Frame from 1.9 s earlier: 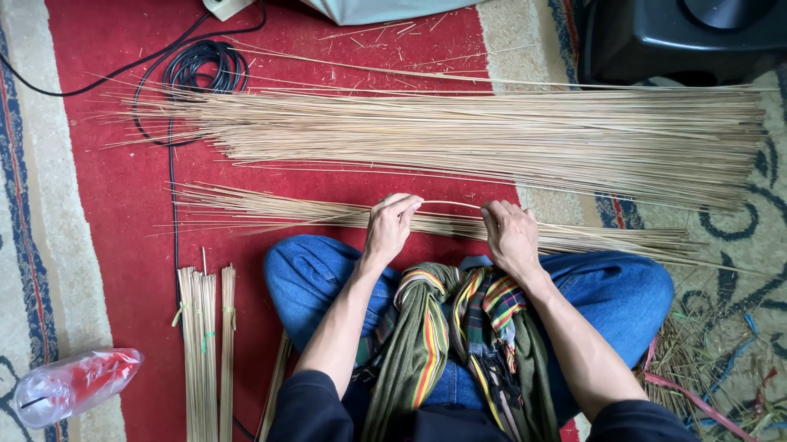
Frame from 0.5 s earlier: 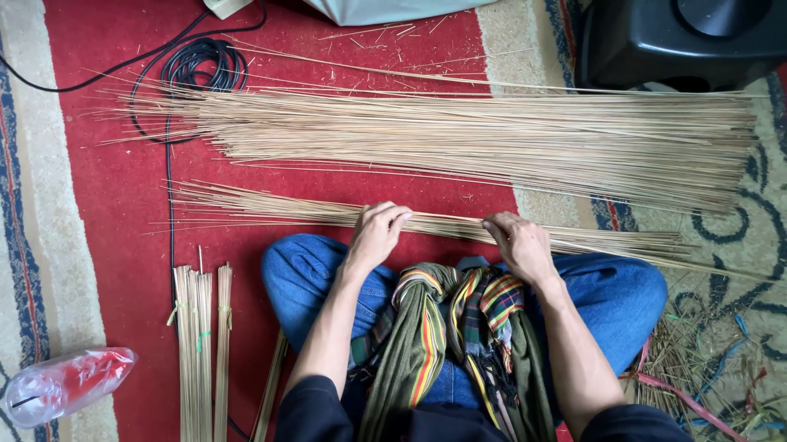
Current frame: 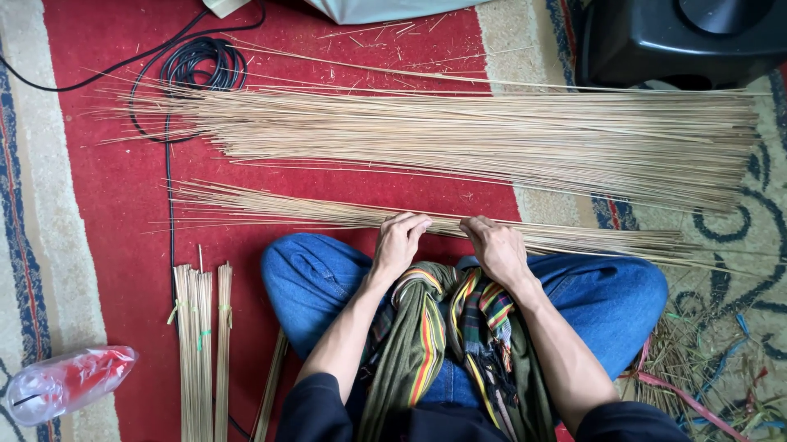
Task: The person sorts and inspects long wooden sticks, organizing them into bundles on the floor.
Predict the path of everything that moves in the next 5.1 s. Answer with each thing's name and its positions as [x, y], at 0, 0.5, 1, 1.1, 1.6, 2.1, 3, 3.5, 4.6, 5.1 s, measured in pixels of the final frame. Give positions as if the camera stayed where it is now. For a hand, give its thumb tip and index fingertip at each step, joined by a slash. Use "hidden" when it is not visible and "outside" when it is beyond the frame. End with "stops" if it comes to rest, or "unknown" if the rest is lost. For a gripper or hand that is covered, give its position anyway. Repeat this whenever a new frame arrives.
long thin wooden stick: [448, 216] [445, 216] [447, 205] [449, 212] [454, 211] [456, 202] [453, 218] [452, 211] [456, 233] [450, 219]
left hand: [425, 223]/[434, 222] [387, 217]/[392, 215] [391, 209]/[390, 214] [394, 216]/[392, 219] [384, 213]/[381, 219] [382, 208]/[382, 213] [387, 215]/[374, 219] [386, 212]/[375, 217] [441, 239]/[440, 235] [409, 220]/[414, 219]
right hand: [463, 229]/[461, 228] [491, 222]/[488, 222] [501, 219]/[494, 219] [504, 220]/[498, 221] [524, 222]/[517, 225] [525, 217]/[518, 221] [523, 227]/[518, 234] [521, 220]/[516, 228] [476, 237]/[473, 242] [493, 225]/[490, 227]

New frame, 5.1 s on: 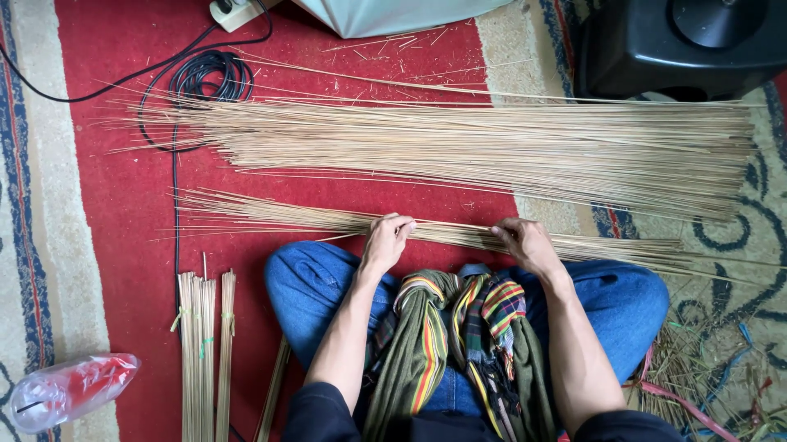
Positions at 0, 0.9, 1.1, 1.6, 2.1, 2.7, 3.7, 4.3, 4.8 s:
long thin wooden stick: [453, 225] [450, 236] [451, 227] [457, 227] [454, 237] [451, 227] [467, 229] [471, 233] [459, 221]
left hand: [411, 226]/[416, 225] [426, 236]/[428, 237] [418, 230]/[422, 231] [414, 229]/[417, 229] [430, 237]/[433, 238] [423, 230]/[426, 230] [434, 234]/[437, 233] [439, 236]/[440, 237] [426, 224]/[429, 223]
right hand: [495, 231]/[492, 234] [475, 240]/[473, 242] [486, 232]/[484, 235] [515, 232]/[513, 230] [477, 240]/[473, 239] [472, 231]/[468, 230] [522, 233]/[527, 232] [506, 236]/[504, 236] [511, 226]/[511, 226]

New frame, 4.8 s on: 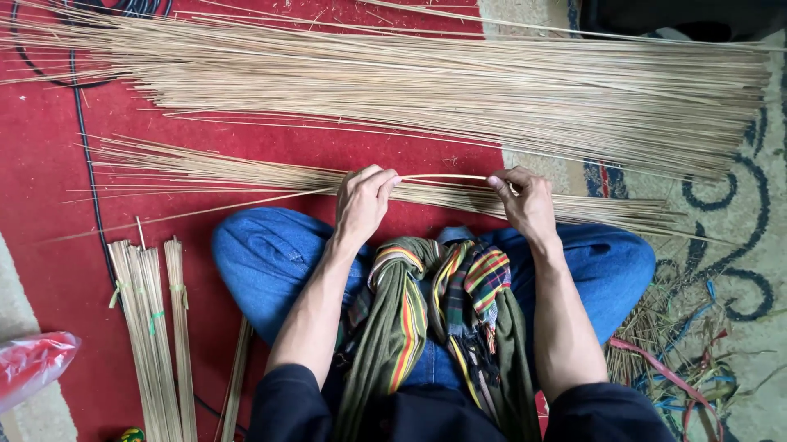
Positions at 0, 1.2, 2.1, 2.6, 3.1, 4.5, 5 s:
long thin wooden stick: [433, 176] [432, 188] [435, 189] [438, 182] [432, 193] [429, 194] [424, 184]
left hand: [396, 179]/[398, 178] [415, 189]/[412, 192] [407, 192]/[409, 189] [397, 186]/[399, 185] [414, 192]/[416, 191] [390, 193]/[390, 193] [358, 177]/[358, 180]
right hand: [489, 181]/[489, 180] [457, 193]/[462, 197] [496, 193]/[497, 193] [508, 195]/[503, 191] [445, 200]/[448, 205] [455, 199]/[456, 205] [470, 197]/[470, 203]

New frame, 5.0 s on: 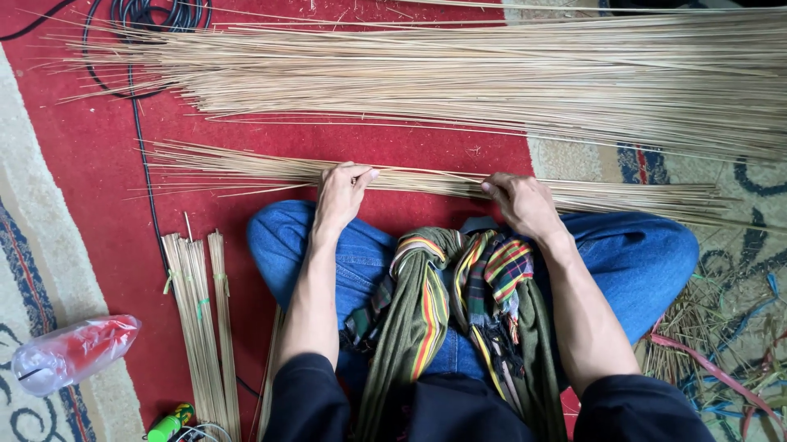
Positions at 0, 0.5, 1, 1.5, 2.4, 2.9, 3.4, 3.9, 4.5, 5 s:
left hand: [375, 170]/[375, 174] [340, 174]/[331, 178] [351, 170]/[344, 173] [354, 170]/[345, 176] [379, 176]/[386, 172] [409, 177]/[413, 174] [402, 170]/[400, 173] [401, 176]/[403, 173] [408, 147]/[411, 128] [405, 136]/[403, 135]
right hand: [488, 187]/[489, 194] [516, 187]/[514, 198] [515, 186]/[514, 190] [493, 180]/[500, 188] [514, 190]/[521, 179] [474, 195]/[474, 188] [494, 185]/[490, 180] [485, 185]/[481, 179] [511, 148]/[514, 136] [513, 143]/[518, 141]

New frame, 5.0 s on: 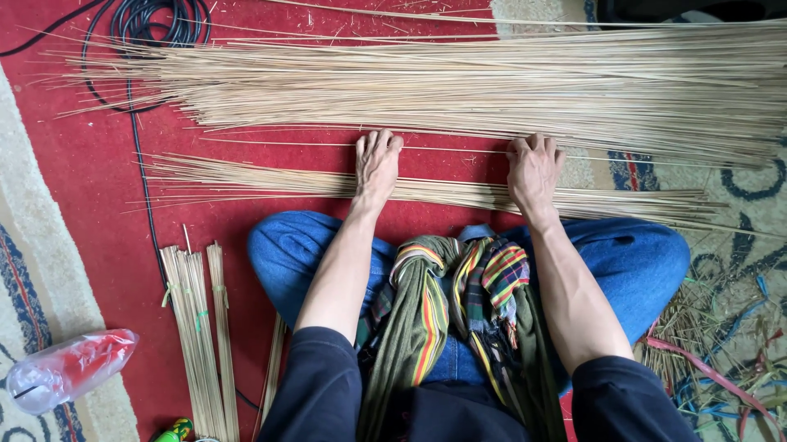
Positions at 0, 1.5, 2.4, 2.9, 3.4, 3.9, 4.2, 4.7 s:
long thin wooden stick: [455, 150] [443, 184] [444, 183] [443, 183] [443, 182] [441, 181] [440, 170] [439, 170]
left hand: [400, 149]/[398, 147] [419, 189]/[424, 184] [416, 187]/[424, 183] [419, 189]/[425, 183] [417, 185]/[423, 181] [418, 183]/[425, 179] [400, 172]/[407, 170] [393, 175]/[397, 172]
right hand: [508, 155]/[512, 152] [461, 190]/[462, 185] [463, 188]/[463, 185] [461, 189]/[461, 185] [461, 190]/[461, 188] [462, 188]/[457, 183] [477, 181]/[475, 175] [480, 181]/[476, 177]

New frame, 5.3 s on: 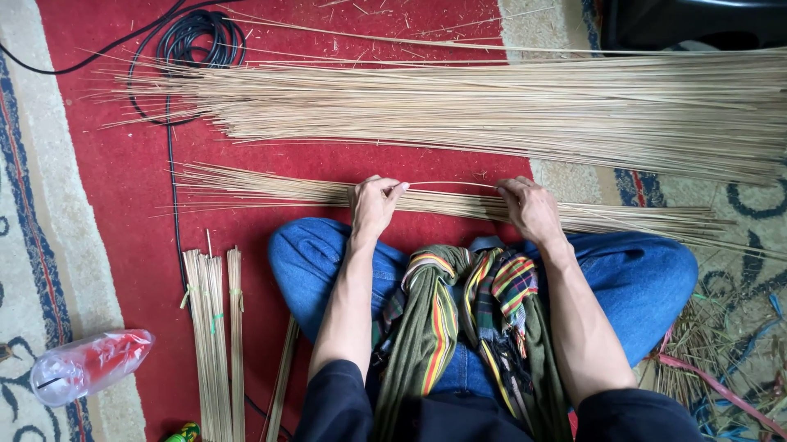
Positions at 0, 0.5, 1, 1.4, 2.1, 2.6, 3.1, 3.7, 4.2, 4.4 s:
long thin wooden stick: [455, 183] [455, 182] [456, 180] [457, 177] [460, 179] [458, 198] [462, 196] [469, 201] [470, 194] [465, 205]
left hand: [404, 186]/[401, 187] [405, 188]/[399, 188] [408, 185]/[400, 186] [404, 184]/[393, 187] [413, 183]/[412, 190] [435, 201]/[440, 198] [436, 198]/[439, 195] [446, 209]/[446, 201] [432, 202]/[435, 195] [446, 208]/[452, 205]
right hand: [500, 190]/[495, 187] [498, 193]/[492, 189] [501, 189]/[497, 186] [502, 189]/[498, 185] [501, 189]/[497, 185] [485, 206]/[482, 202] [491, 200]/[484, 197] [489, 207]/[485, 209] [510, 201]/[505, 197] [481, 211]/[475, 208]

